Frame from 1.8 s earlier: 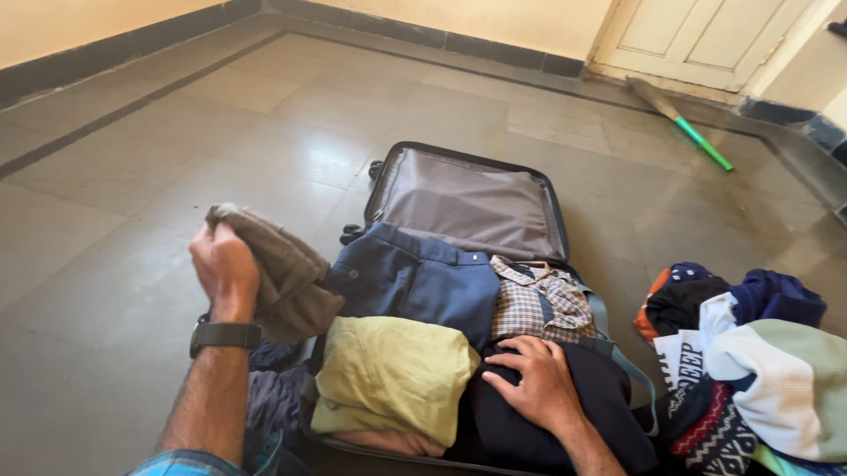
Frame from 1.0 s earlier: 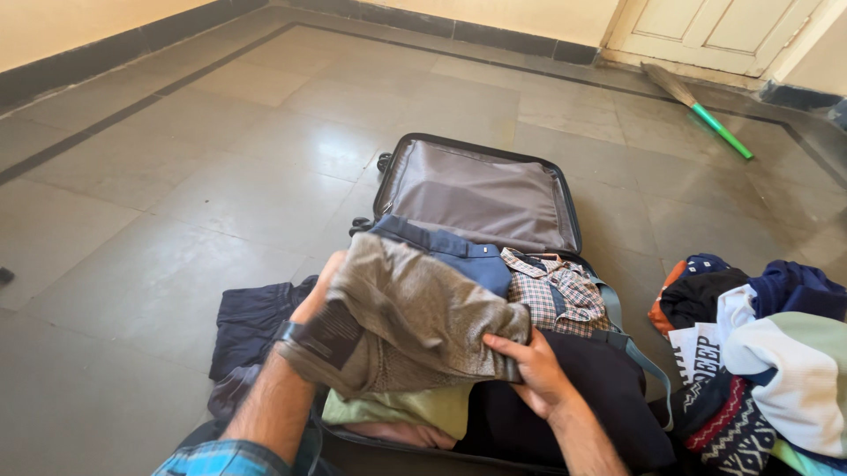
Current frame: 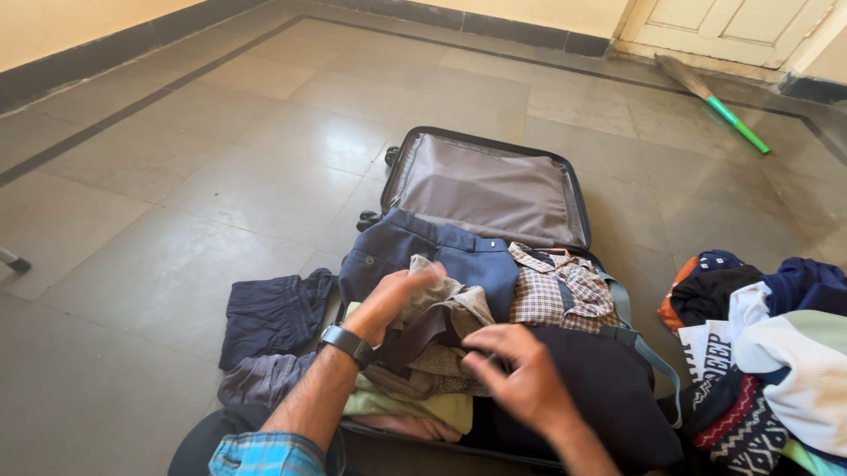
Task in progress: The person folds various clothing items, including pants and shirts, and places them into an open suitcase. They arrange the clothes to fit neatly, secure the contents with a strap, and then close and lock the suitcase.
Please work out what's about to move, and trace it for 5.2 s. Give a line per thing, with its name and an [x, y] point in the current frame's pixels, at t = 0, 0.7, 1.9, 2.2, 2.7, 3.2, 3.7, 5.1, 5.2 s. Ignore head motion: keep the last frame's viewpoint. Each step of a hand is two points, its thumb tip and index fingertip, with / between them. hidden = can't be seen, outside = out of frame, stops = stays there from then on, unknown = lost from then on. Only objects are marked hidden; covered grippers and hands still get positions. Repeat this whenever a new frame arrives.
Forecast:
grey underwear: [434, 337] [516, 352] [496, 394] [492, 395] [486, 399] [486, 396] [485, 395] [490, 410] [490, 406]
left hand: [433, 274]/[435, 284] [492, 318]/[494, 324] [473, 395]/[484, 338] [473, 371]/[475, 330] [465, 367]/[474, 321] [470, 383]/[473, 314] [460, 383]/[471, 318] [469, 431]/[485, 359] [484, 399]/[487, 359]
right hand: [468, 360]/[467, 339] [523, 327]/[522, 311] [489, 383]/[509, 352] [489, 386]/[498, 354] [475, 373]/[487, 346] [483, 382]/[499, 349] [475, 364]/[491, 338] [480, 406]/[506, 330] [482, 390]/[506, 337]

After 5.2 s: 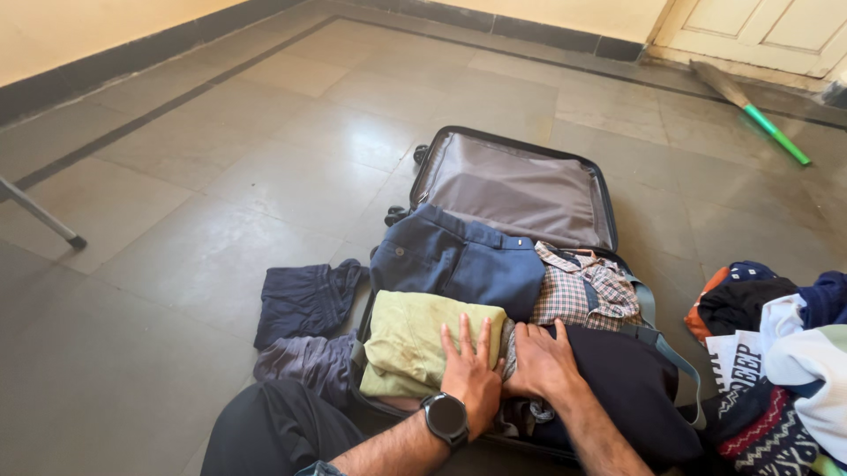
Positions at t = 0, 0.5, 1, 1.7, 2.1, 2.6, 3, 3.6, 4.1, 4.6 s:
grey underwear: [511, 377] [523, 396] stops
purple-grey NO FUSS underwear: [306, 364] [306, 364] [324, 363] [307, 319] [310, 325] [296, 245] [435, 298] [407, 285] [421, 302] [498, 323]
navy shorts: [306, 300] [306, 300] [306, 300] [306, 300] [326, 293] [294, 273] [505, 307] [520, 314] [502, 327] [550, 315]
left hand: [499, 390]/[504, 352] [407, 330]/[410, 325] [310, 377]/[309, 348] [307, 307]/[268, 298] [306, 320]/[285, 308] [290, 238]/[285, 231] [429, 279]/[441, 266] [395, 259]/[415, 268] [413, 266]/[437, 281] [488, 312]/[488, 302]
right hand: [498, 382]/[523, 334] [490, 407]/[519, 321] [520, 362]/[530, 309] [522, 354]/[532, 316] [522, 352]/[531, 317] [521, 341]/[530, 315] [550, 304]/[501, 294] [563, 299]/[531, 296] [535, 319]/[583, 288] [490, 340]/[492, 322]

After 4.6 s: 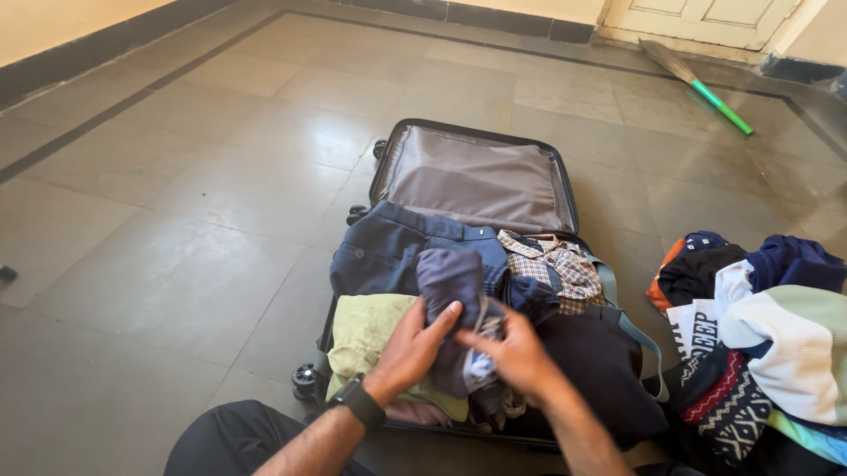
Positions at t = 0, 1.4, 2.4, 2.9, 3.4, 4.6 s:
purple-grey NO FUSS underwear: [461, 317] [699, 381] stops
navy shorts: [519, 301] [479, 324] [473, 327] [479, 322] [468, 318] [481, 309]
left hand: [457, 304]/[458, 293] [459, 340]/[444, 280] [455, 328]/[436, 286] [458, 326]/[440, 276] [457, 332]/[438, 276] [470, 312]/[473, 245]
right hand: [462, 331]/[463, 313] [473, 329]/[516, 284] [481, 335]/[510, 284] [562, 301]/[569, 283] [475, 370]/[452, 318] [550, 297]/[510, 304]

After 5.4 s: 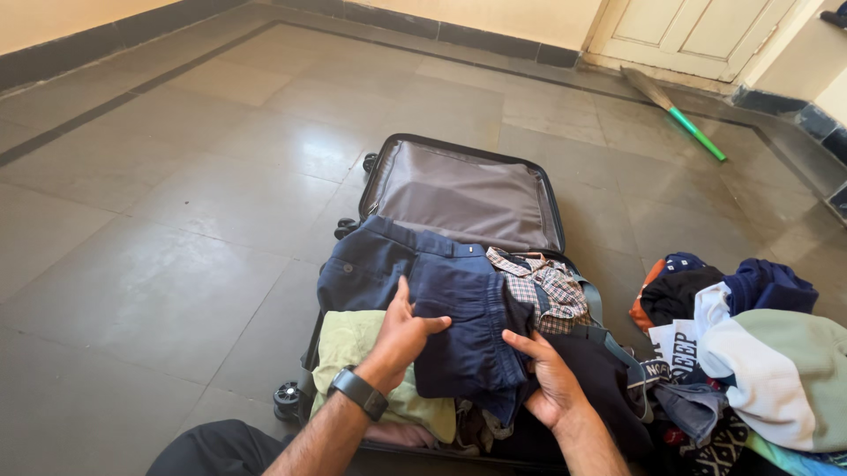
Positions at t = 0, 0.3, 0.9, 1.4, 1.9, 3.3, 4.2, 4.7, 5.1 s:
navy shorts: [470, 337] [500, 306] [497, 350] [488, 340] [486, 345] [461, 362] [438, 358] [475, 350] [473, 358]
left hand: [445, 321]/[399, 279] [445, 313]/[453, 272] [441, 310]/[450, 310] [446, 323]/[464, 321] [447, 317]/[461, 327] [395, 313]/[386, 297] [395, 272]/[407, 268] [479, 387]/[488, 379] [449, 361]/[427, 304]
right hand: [506, 335]/[501, 320] [523, 336]/[520, 313] [538, 341]/[524, 337] [541, 322]/[526, 314] [544, 317]/[526, 308] [530, 330]/[528, 305] [462, 380]/[461, 368] [533, 322]/[502, 338] [546, 365]/[529, 342]

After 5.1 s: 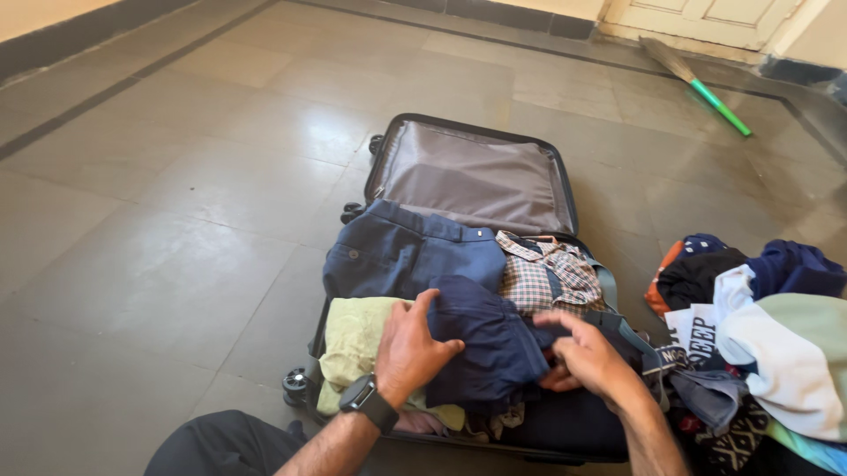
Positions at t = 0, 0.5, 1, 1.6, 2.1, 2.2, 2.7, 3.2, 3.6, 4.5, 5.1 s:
navy shorts: [482, 344] [474, 346] [469, 335] stops
blue folded trousers: [412, 253] [412, 253] [412, 253] [427, 250] [415, 239] [408, 239] [400, 245] [416, 237] [423, 236] [420, 241] [401, 245]
left hand: [456, 347]/[434, 289] [469, 340]/[464, 288] [452, 311]/[441, 277] [394, 264]/[379, 234] [383, 265]/[370, 228] [378, 262]/[370, 234] [389, 259]/[378, 242] [370, 236]/[355, 226] [370, 235]/[376, 238] [395, 262]/[380, 249] [447, 262]/[435, 244]
right hand: [558, 350]/[540, 327] [498, 333]/[505, 302] [486, 338]/[503, 304] [440, 378]/[454, 317] [425, 276]/[400, 240] [418, 259]/[373, 224] [409, 248]/[394, 243] [380, 235]/[373, 212] [389, 244]/[363, 218] [395, 248]/[391, 233] [466, 259]/[480, 250]

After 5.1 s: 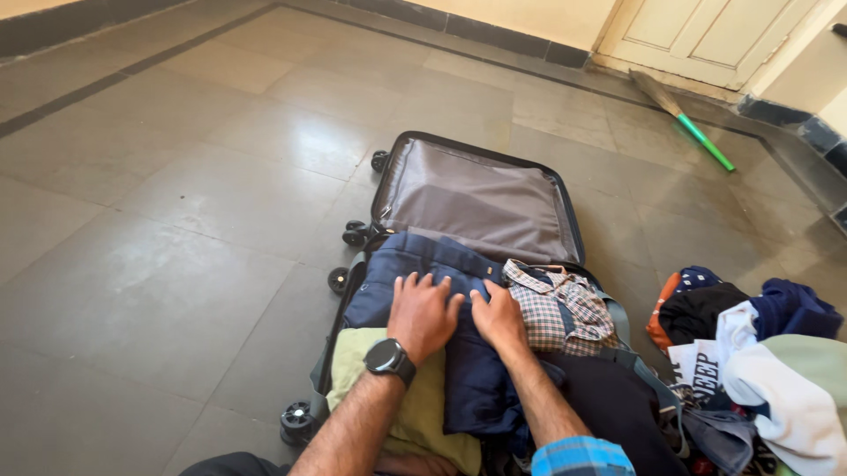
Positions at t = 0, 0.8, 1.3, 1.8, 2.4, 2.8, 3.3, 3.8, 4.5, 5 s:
navy shorts: [483, 379] [483, 379] [483, 379] [483, 379] [484, 378] [472, 326] [414, 315] [428, 301] [442, 295] [442, 289]
blue folded trousers: [423, 282] [430, 277] [425, 283] [419, 278] [443, 327] stops
left hand: [461, 297]/[447, 276] [469, 312]/[446, 281] [499, 319]/[493, 307] [493, 313]/[487, 301] [462, 445]/[479, 337] [443, 308]/[486, 324] [397, 286]/[419, 292] [405, 268]/[433, 280] [413, 267]/[445, 276] [413, 267]/[445, 277]
right hand: [474, 291]/[488, 281] [496, 316]/[502, 312] [501, 327]/[495, 308] [505, 313]/[504, 300] [496, 422]/[486, 364] [506, 382]/[489, 336] [503, 325]/[502, 312] [458, 316]/[459, 309] [519, 305]/[522, 281] [480, 297]/[477, 284]

